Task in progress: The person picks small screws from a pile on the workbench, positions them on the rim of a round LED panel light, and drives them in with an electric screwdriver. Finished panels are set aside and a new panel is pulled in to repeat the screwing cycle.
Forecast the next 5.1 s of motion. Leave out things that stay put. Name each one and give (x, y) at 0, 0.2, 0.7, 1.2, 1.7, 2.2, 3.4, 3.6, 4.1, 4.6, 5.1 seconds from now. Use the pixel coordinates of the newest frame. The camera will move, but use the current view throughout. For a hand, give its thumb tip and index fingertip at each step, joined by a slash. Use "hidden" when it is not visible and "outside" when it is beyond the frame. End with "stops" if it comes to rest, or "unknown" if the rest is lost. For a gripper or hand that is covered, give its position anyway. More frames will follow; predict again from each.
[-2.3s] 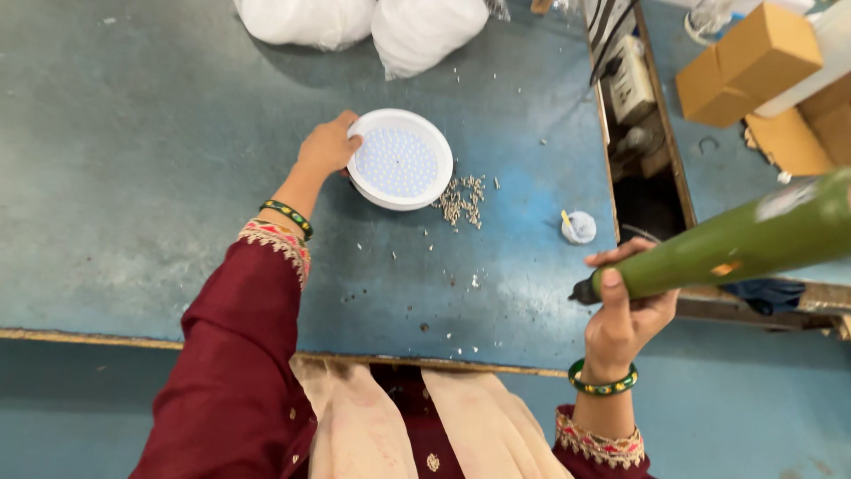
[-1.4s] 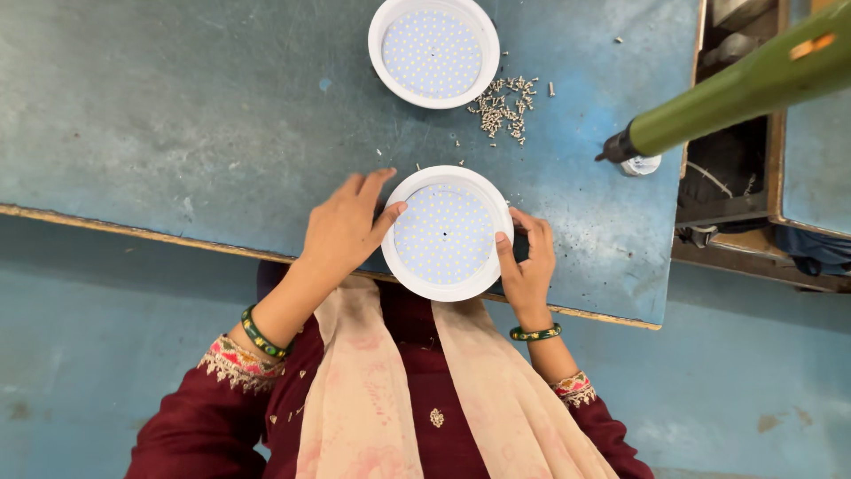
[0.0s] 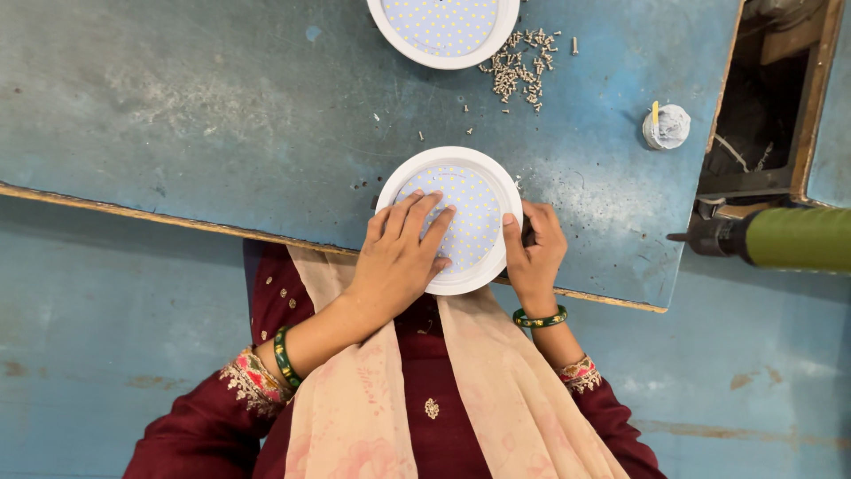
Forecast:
round white LED panel light: (448, 221) (446, 219) (450, 213) (456, 170) (463, 200) (459, 202) stops
left hand: (446, 264)/(451, 210) (447, 263)/(472, 224) (409, 182)/(399, 150) (409, 218)/(396, 196) (394, 276)/(393, 263) (449, 244)/(483, 217) (444, 247)/(478, 220) (447, 246)/(478, 217) (452, 252)/(481, 213) (447, 244)/(477, 217) (447, 244)/(479, 214)
right hand: (506, 214)/(514, 203) (506, 212)/(510, 203) (507, 199)/(511, 191) (512, 228)/(491, 225) (522, 226)/(508, 227) (521, 228)/(504, 232) (518, 231)/(499, 229) (518, 230)/(499, 227) (521, 229)/(500, 226) (520, 228)/(499, 233) (525, 224)/(501, 231)

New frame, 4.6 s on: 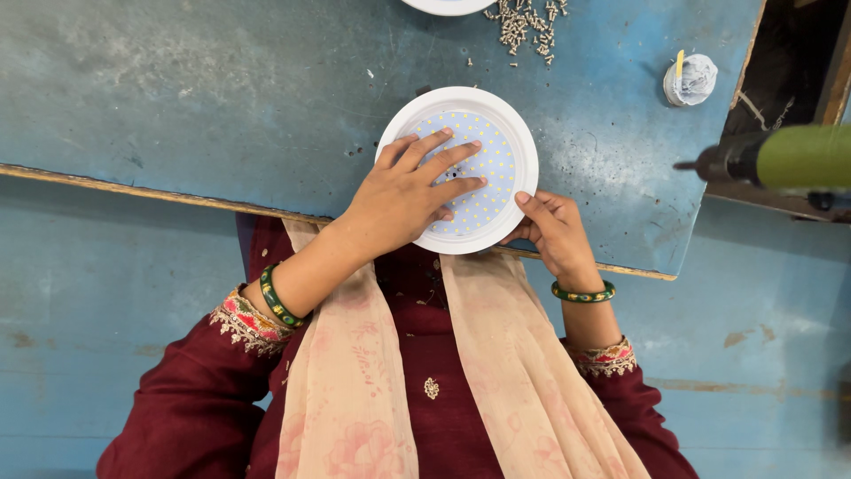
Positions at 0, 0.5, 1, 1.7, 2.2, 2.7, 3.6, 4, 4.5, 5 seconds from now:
green electric screwdriver: (790, 158) (790, 158) (790, 158) (790, 158) outside (841, 149) (791, 166) (779, 162) (762, 166) (756, 155)
left hand: (449, 212)/(480, 183) (449, 212)/(482, 179) (447, 212)/(480, 179) (455, 145)/(468, 100) (508, 32)/(521, 32) (488, 22)/(491, 28) (448, 111)/(456, 105) (440, 102)/(443, 89) (481, 174)/(488, 163) (492, 189)/(510, 154)
right hand: (525, 194)/(503, 199) (531, 189)/(504, 197) (529, 185)/(502, 193) (692, 163)/(672, 159) outside outside (820, 233)/(771, 115) (810, 227)/(760, 115) (808, 244)/(710, 124) (805, 232)/(702, 112)

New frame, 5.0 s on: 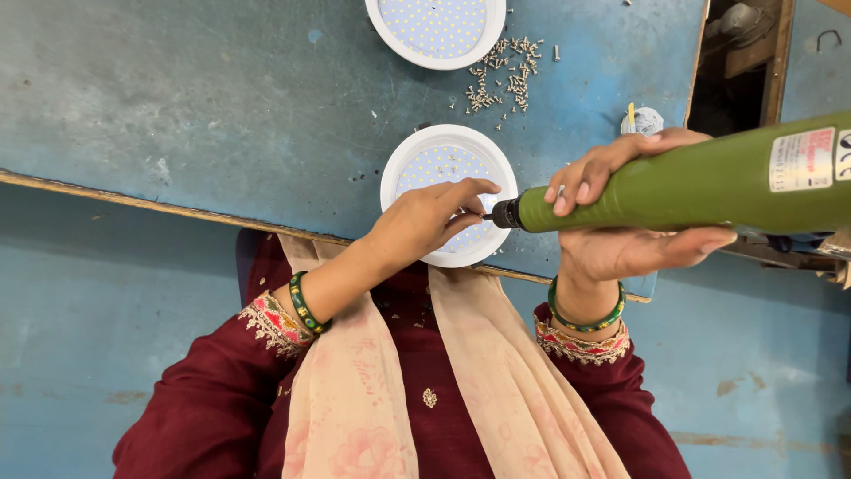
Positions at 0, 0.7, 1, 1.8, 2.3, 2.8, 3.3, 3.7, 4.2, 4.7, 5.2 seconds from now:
green electric screwdriver: (691, 185) (693, 195) (683, 194) (632, 192) (635, 184) (681, 178) (683, 188) (683, 184) (678, 176) (675, 169) (578, 94)
small metal screw: hidden hidden hidden hidden hidden hidden hidden hidden (471, 199) (466, 193) (430, 165)
left hand: (479, 223)/(494, 191) (485, 223)/(501, 185) (486, 215)/(507, 173) (473, 229)/(486, 203) (460, 224)/(471, 213) (445, 154)/(449, 147) (445, 156)/(448, 152) (461, 165)/(457, 155) (460, 198)/(466, 180) (463, 193)/(466, 155) (430, 163)/(440, 118)
right hand: (735, 244)/(647, 153) (746, 258)/(657, 163) (700, 252)/(635, 165) (644, 239)/(600, 169) (652, 224)/(594, 163) (705, 233)/(639, 152) (700, 239)/(638, 165) (708, 236)/(636, 161) (791, 235)/(671, 138) (759, 229)/(658, 130) (603, 134)/(536, 79)

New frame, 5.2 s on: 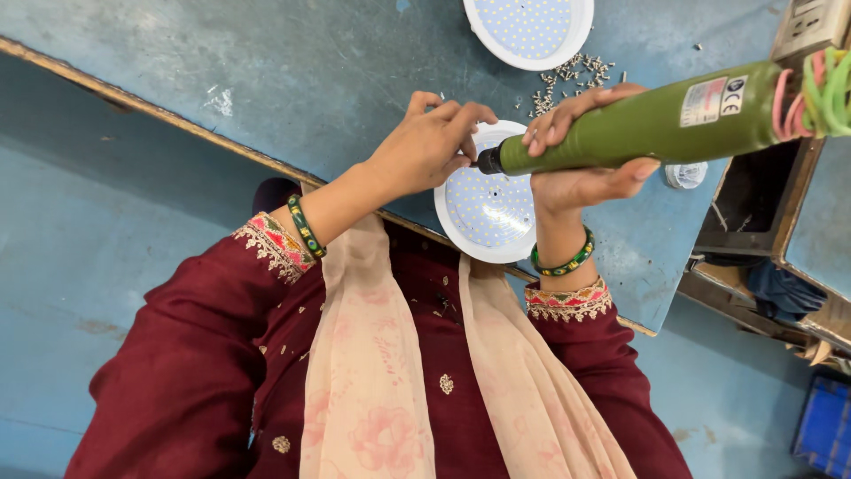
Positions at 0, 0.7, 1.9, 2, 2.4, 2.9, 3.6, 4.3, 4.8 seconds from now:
green electric screwdriver: (638, 128) (593, 125) (598, 119) (595, 116) (647, 141) (688, 204) (725, 212) (728, 211) (700, 182)
small metal screw: hidden hidden hidden hidden hidden hidden (498, 192) (504, 204) (519, 170)
left hand: (468, 161)/(491, 120) (466, 151)/(466, 119) (479, 144)/(480, 133) (477, 140)/(478, 130) (462, 154)/(464, 130) (452, 159)/(453, 156) (488, 196)/(493, 187) (500, 206)/(507, 181) (515, 171)/(530, 145)
right hand: (661, 171)/(603, 103) (605, 167)/(563, 98) (619, 161)/(568, 95) (613, 161)/(563, 93) (661, 182)/(628, 111) (697, 254)/(648, 176) (748, 268)/(684, 178) (768, 273)/(692, 174) (696, 226)/(676, 140)

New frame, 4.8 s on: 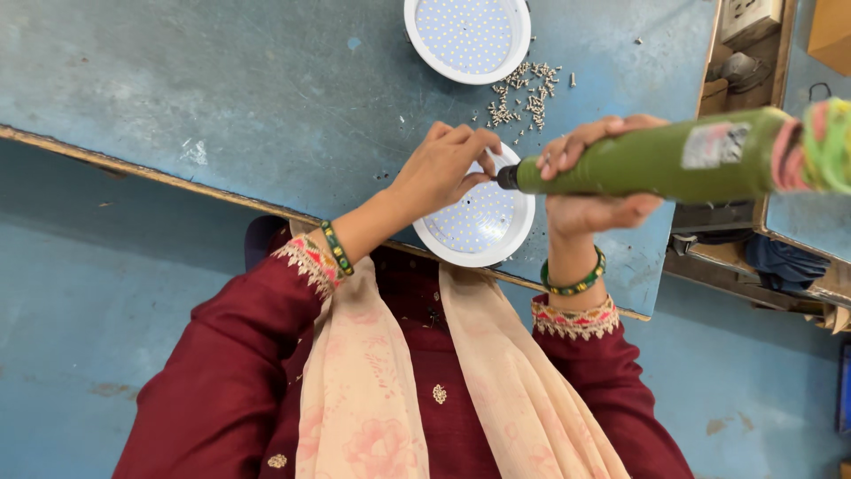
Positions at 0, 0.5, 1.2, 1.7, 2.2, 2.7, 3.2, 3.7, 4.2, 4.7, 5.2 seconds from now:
green electric screwdriver: (652, 162) (615, 119) (605, 113) (584, 117) (616, 137) (672, 200) (657, 196) (663, 193) (661, 191) (658, 190) (657, 197)
left hand: (488, 179)/(496, 152) (485, 162)/(501, 136) (480, 154)/(475, 148) (473, 151)/(471, 147) (462, 154)/(468, 152) (463, 149)/(469, 151) (468, 149)/(468, 149) (471, 147)/(469, 149) (471, 153)/(480, 146) (444, 137)/(447, 143) (454, 138)/(455, 145)
right hand: (654, 204)/(625, 128) (632, 153)/(590, 99) (625, 150)/(575, 98) (603, 149)/(556, 100) (634, 174)/(593, 117) (695, 241)/(644, 181) (679, 236)/(632, 174) (686, 233)/(642, 173) (684, 230)/(635, 176) (679, 227)/(633, 174) (677, 235)/(635, 176)

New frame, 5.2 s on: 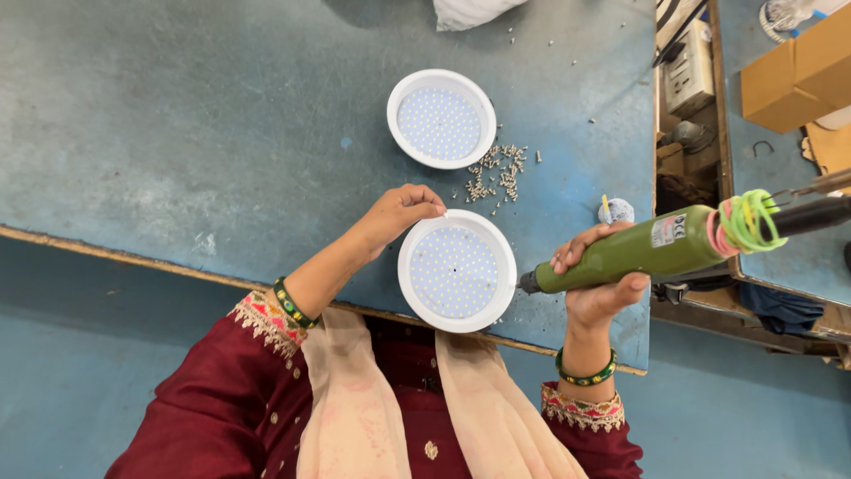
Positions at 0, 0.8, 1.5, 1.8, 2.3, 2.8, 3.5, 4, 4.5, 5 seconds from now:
green electric screwdriver: (625, 253) (642, 255) (667, 252) (666, 254) (686, 225) (745, 194) (779, 214) (701, 202) (733, 248) (741, 276)
small white piece: (443, 214) (483, 174) (507, 144) (510, 147) (498, 152) (496, 153) (487, 166) hidden hidden hidden
left hand: (440, 210)/(442, 216) (479, 172)/(476, 170) (504, 142)/(500, 138) (506, 145)/(503, 143) (494, 148)/(492, 147) (493, 150)/(488, 148) (487, 161)/(480, 160) (390, 218)/(388, 214) (405, 215)/(405, 219) (417, 212)/(412, 213)
right hand: (646, 287)/(604, 234) (655, 289)/(624, 235) (677, 281)/(647, 228) (676, 285)/(649, 231) (692, 262)/(662, 205) (668, 227)/(656, 201) (666, 258)/(673, 221) (626, 266)/(650, 234) (653, 287)/(669, 263) (681, 298)/(685, 261)

